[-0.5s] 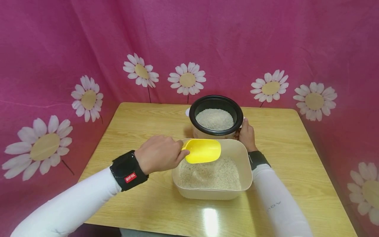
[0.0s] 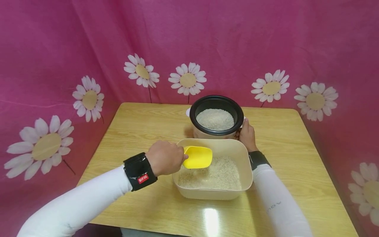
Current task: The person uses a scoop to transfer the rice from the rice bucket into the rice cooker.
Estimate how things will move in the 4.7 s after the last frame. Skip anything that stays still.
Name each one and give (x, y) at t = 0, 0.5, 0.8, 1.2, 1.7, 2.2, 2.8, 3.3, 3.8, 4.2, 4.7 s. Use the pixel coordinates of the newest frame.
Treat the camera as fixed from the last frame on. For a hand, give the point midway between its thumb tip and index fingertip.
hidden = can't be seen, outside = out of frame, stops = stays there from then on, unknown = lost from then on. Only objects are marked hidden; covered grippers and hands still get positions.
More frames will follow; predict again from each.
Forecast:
yellow plastic scoop: (197, 157) (192, 156) (192, 156) (195, 157) (200, 157) (206, 160) (212, 161) (215, 164) stops
left hand: (184, 158) (180, 159) (183, 159) (187, 159) (192, 160) (198, 163) (202, 165) (204, 168) (206, 167) stops

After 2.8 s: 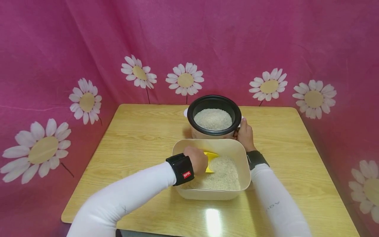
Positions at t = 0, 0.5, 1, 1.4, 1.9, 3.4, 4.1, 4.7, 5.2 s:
yellow plastic scoop: (210, 161) (213, 164) (213, 165) (213, 165) (214, 165) (216, 165) (218, 163) (220, 157) (217, 153)
left hand: (200, 166) (202, 168) (204, 167) (203, 167) (205, 166) (206, 163) (204, 161) (205, 158) (202, 155)

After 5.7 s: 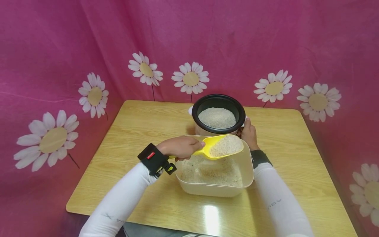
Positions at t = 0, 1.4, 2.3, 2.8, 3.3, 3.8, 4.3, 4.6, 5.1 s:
yellow plastic scoop: (220, 147) (215, 109) (213, 107) (212, 101) (212, 99) (209, 106) (215, 123) (216, 133) (209, 149)
left hand: (204, 150) (202, 119) (203, 114) (203, 110) (202, 108) (197, 112) (200, 128) (202, 135) (196, 150)

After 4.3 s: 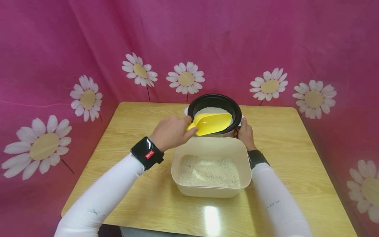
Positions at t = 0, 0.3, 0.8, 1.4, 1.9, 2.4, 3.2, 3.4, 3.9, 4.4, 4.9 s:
yellow plastic scoop: (210, 124) (211, 134) (204, 150) (199, 160) (204, 165) (212, 167) (217, 167) stops
left hand: (195, 129) (197, 137) (191, 151) (192, 158) (197, 162) (205, 164) (210, 165) (208, 165) (206, 164) stops

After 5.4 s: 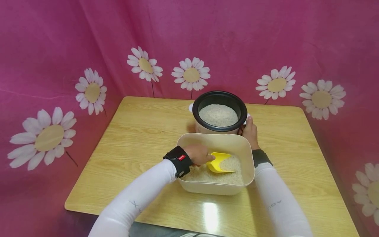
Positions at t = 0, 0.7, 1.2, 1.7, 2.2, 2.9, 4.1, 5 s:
yellow plastic scoop: (220, 163) (223, 162) (225, 158) (221, 150) (218, 144) (214, 103) (213, 98) (183, 85)
left hand: (210, 160) (210, 161) (210, 155) (206, 151) (201, 145) (200, 115) (202, 107) (176, 101)

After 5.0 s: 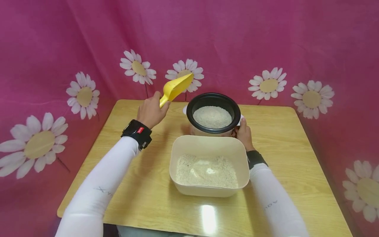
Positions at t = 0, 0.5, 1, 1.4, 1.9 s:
yellow plastic scoop: (176, 88) (165, 105) (149, 134) (147, 146) (149, 153)
left hand: (169, 103) (156, 121) (143, 148) (141, 157) (142, 162)

